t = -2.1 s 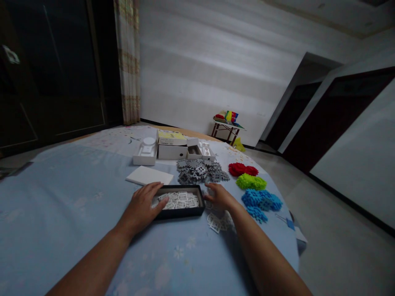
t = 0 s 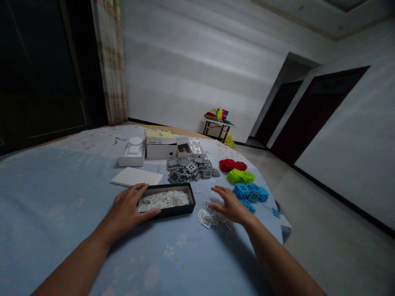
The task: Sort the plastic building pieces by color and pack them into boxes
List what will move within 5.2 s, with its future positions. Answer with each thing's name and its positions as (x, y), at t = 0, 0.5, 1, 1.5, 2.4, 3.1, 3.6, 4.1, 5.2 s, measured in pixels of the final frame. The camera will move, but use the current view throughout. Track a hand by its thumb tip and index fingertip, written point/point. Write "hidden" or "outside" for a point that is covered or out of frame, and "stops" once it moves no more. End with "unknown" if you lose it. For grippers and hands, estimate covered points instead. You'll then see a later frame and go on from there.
bunch of white plastic building pieces: (213, 215) (205, 204) (203, 196) (204, 193) (199, 188) (205, 198) (208, 192) (176, 197) (202, 195)
left hand: (156, 209)/(149, 186) (155, 209)/(149, 186) (155, 209)/(149, 185) (156, 209)/(149, 185) (157, 210)/(154, 190) (152, 205)/(148, 188) (142, 196)/(141, 191) stops
right hand: (210, 206)/(211, 189) (199, 210)/(205, 191) (198, 200)/(199, 188) (196, 199)/(191, 194) (196, 183)/(192, 176) (207, 205)/(204, 195) (211, 188)/(208, 184) (185, 192)/(179, 185) (199, 201)/(197, 192)

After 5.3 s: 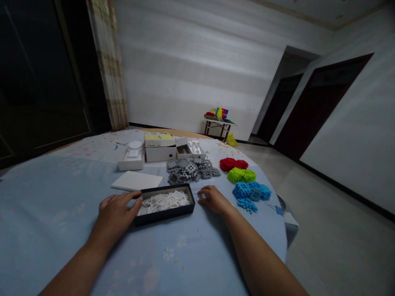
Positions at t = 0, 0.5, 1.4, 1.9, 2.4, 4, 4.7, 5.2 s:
bunch of white plastic building pieces: (202, 196) (203, 193) (220, 207) (219, 203) (208, 196) (169, 183) (212, 196) (204, 186)
right hand: (200, 202)/(197, 194) (202, 197)/(198, 189) (209, 195)/(207, 188) (224, 215)/(222, 201) (209, 198)/(208, 188) (166, 187)/(164, 176) (211, 200)/(210, 192) (201, 188)/(202, 184)

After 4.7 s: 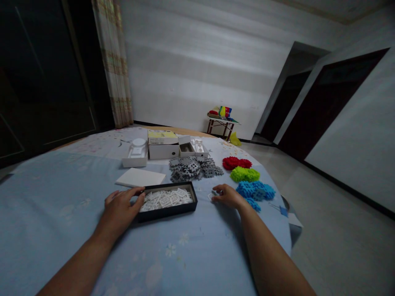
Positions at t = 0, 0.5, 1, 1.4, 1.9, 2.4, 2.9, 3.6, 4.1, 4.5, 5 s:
bunch of white plastic building pieces: (215, 194) (206, 184) (178, 197) (170, 197) hidden hidden hidden hidden hidden hidden hidden
left hand: (145, 196)/(144, 191) (146, 196)/(144, 191) (145, 196)/(144, 190) (145, 196)/(145, 191) (145, 196)/(145, 191) (152, 200)/(155, 193) (156, 205)/(160, 201) (166, 209)/(173, 200) (165, 208)/(170, 202) (136, 192)/(145, 189) (153, 202)/(159, 200)
right hand: (213, 198)/(212, 190) (204, 186)/(204, 182) (180, 205)/(179, 196) (181, 199)/(178, 201) (167, 188)/(163, 187) (162, 205)/(158, 202) (183, 196)/(179, 196) (184, 194)/(180, 195) (181, 198)/(180, 201) (185, 185)/(181, 186) (183, 194)/(181, 196)

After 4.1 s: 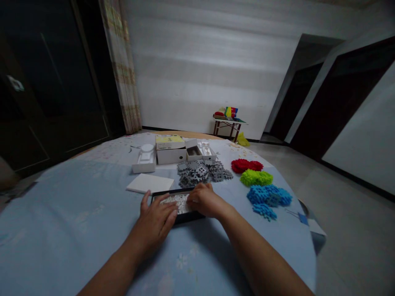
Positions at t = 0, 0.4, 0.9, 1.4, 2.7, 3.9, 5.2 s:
black rectangular box: (179, 207) (179, 207) (179, 207) (179, 207) (179, 207) (179, 207) (179, 216)
flat white lid: (151, 184) (151, 184) (151, 184) (153, 184) (177, 187) (179, 200) (179, 200)
left hand: (175, 215)/(180, 208) (146, 199)/(154, 195) (163, 208)/(168, 205) (145, 182)/(147, 175) (169, 202)/(169, 177) (174, 217)/(174, 190) (171, 215)/(173, 189)
right hand: (191, 203)/(190, 206) (194, 191)/(190, 191) (193, 200)/(191, 201) (213, 189)/(210, 190) (211, 194)/(207, 196) (200, 201)/(198, 187) (196, 207)/(197, 186)

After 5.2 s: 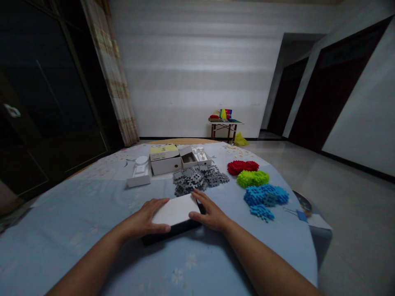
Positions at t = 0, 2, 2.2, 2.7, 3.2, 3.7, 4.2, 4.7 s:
black rectangular box: (175, 229) (216, 151) (215, 154) (212, 158) stops
flat white lid: (175, 211) (220, 146) (219, 149) (215, 155) stops
white cardboard shoebox base: (167, 164) (167, 164) (167, 164) (167, 164) (167, 164) (167, 164) (164, 166) (160, 159)
yellow cartoon shoebox lid: (164, 150) (164, 150) (164, 150) (164, 150) (164, 150) (164, 150) (163, 152) (159, 142)
left hand: (165, 228)/(168, 200) (135, 202)/(142, 203) (136, 202)/(143, 204) (137, 202)/(144, 204) (138, 202)/(145, 203) (139, 202)/(146, 203) (139, 202)/(147, 203) (136, 201)/(145, 202)
right hand: (191, 217)/(192, 195) (219, 155)/(230, 149) (218, 158)/(229, 152) (214, 164)/(224, 159) (213, 164)/(223, 162) (207, 155)/(215, 150) (176, 167)/(175, 161) (173, 157)/(173, 154)

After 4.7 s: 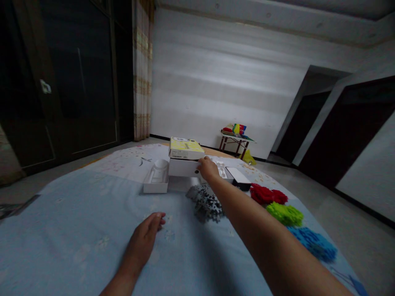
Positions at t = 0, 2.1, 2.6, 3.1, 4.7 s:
white cardboard shoebox base: (184, 167) hidden hidden (187, 246) (191, 246)
yellow cartoon shoebox lid: (186, 148) (176, 232) (162, 170) (133, 190) (133, 190)
open white box with plastic insert: (223, 173) (223, 173) (223, 173) (223, 173) (185, 173)
right hand: (199, 167)/(198, 163) (227, 216)/(225, 215) (190, 169)/(188, 168) unknown

